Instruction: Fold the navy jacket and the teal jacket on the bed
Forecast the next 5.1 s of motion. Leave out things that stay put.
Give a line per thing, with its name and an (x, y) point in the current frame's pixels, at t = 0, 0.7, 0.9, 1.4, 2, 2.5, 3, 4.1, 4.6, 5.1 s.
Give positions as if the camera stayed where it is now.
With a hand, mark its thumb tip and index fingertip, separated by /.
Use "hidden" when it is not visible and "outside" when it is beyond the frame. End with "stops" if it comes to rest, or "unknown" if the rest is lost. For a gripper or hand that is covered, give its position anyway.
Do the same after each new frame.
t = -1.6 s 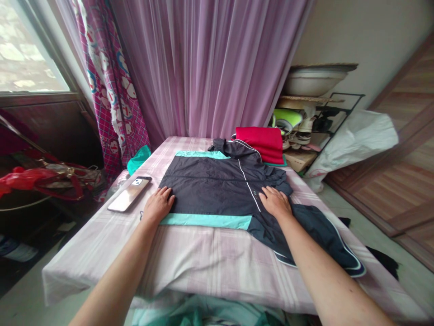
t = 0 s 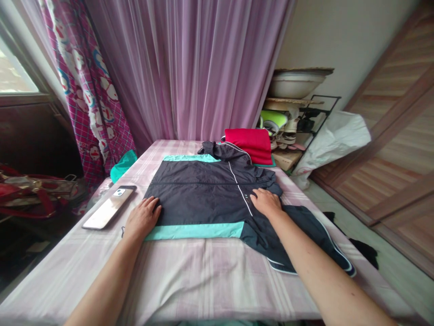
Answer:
left hand: (160, 206)/(159, 199) (160, 205)/(159, 199) (160, 205)/(159, 198) (160, 206)/(159, 199) (159, 205)/(158, 199) (209, 195)/(204, 186) (178, 195)/(175, 187) (165, 197)/(160, 188) (179, 191)/(174, 184) (208, 193)/(205, 183)
right hand: (253, 194)/(252, 191) (218, 190)/(221, 182) (202, 196)/(203, 187) (204, 198)/(206, 188) (218, 198)/(219, 190) (218, 198)/(219, 190) (218, 198)/(218, 191) (245, 186)/(245, 180) (253, 186)/(254, 181) (252, 187)/(253, 181)

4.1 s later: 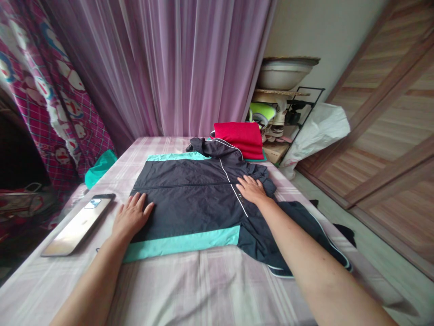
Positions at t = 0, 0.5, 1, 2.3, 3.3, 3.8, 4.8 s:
left hand: (151, 204)/(145, 194) (167, 197)/(161, 189) (199, 195)/(195, 184) (175, 189)/(167, 182) (165, 188)/(159, 181) stops
right hand: (238, 184)/(238, 178) (246, 185)/(246, 178) (245, 185)/(245, 179) (229, 172)/(225, 172) (227, 173)/(223, 173) (227, 177)/(225, 174) (240, 171)/(242, 167)

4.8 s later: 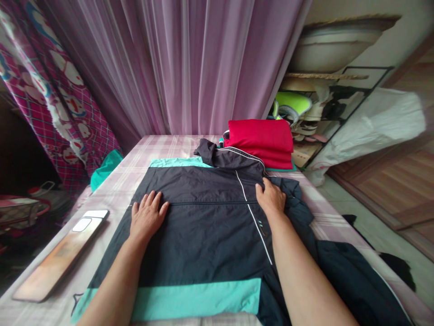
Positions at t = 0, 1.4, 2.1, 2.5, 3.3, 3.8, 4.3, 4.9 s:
left hand: (166, 203)/(160, 193) (165, 203)/(159, 193) (167, 202)/(161, 192) (181, 206)/(179, 195) (154, 220)/(152, 205) (153, 220)/(147, 207) (152, 220)/(147, 206) (128, 219)/(129, 214)
right hand: (260, 185)/(263, 178) (258, 181)/(259, 179) (235, 198)/(235, 188) (240, 206)/(241, 195) (241, 207)/(242, 196) (242, 206)/(243, 195) (271, 203)/(267, 196) (274, 201)/(269, 195)

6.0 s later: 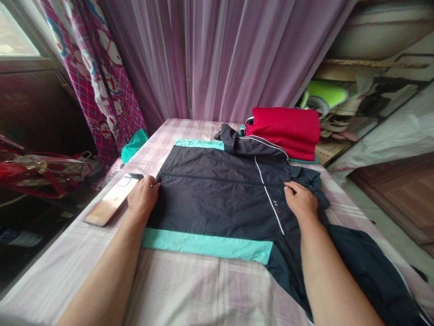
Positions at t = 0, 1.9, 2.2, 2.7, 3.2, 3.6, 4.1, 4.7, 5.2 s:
left hand: (158, 183)/(156, 183) (197, 193)/(204, 191) (193, 194)/(194, 183) (191, 197)/(190, 184) (192, 198)/(191, 184) (188, 197)/(187, 183) (183, 207)/(183, 195) (185, 210)/(183, 195) unknown
right hand: (287, 188)/(282, 184) (284, 187)/(279, 183) (284, 188)/(279, 184) (257, 187)/(259, 177) (257, 189)/(260, 180) (284, 199)/(290, 190) (276, 205)/(277, 193) (271, 204)/(273, 191) (226, 233)/(226, 208)

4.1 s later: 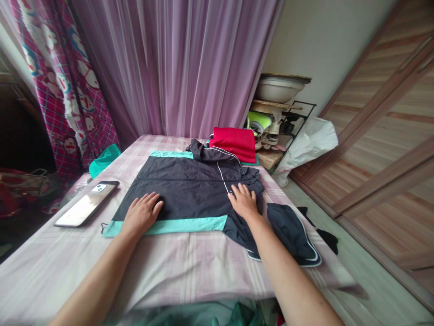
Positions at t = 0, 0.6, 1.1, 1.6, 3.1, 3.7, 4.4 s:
right hand: (231, 194)/(232, 187) (227, 193)/(229, 185) (195, 218)/(196, 201) (196, 223)/(196, 204) (189, 222)/(192, 199) (211, 234)/(209, 203) (208, 229)/(208, 205)

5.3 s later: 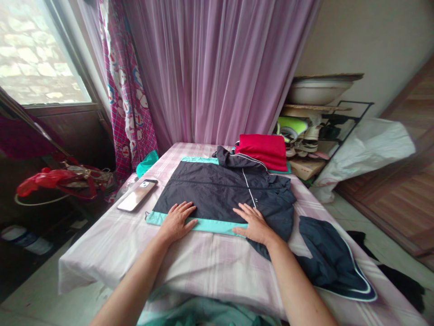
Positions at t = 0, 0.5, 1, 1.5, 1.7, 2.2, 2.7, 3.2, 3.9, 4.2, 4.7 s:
right hand: (233, 230)/(233, 210) (234, 229)/(233, 210) (233, 225)/(233, 210) (234, 228)/(233, 210) (234, 226)/(233, 210) (234, 226)/(233, 211) (234, 226)/(233, 211) (235, 230)/(232, 210) (241, 229)/(236, 212) (249, 243)/(246, 234) (251, 235)/(246, 237)

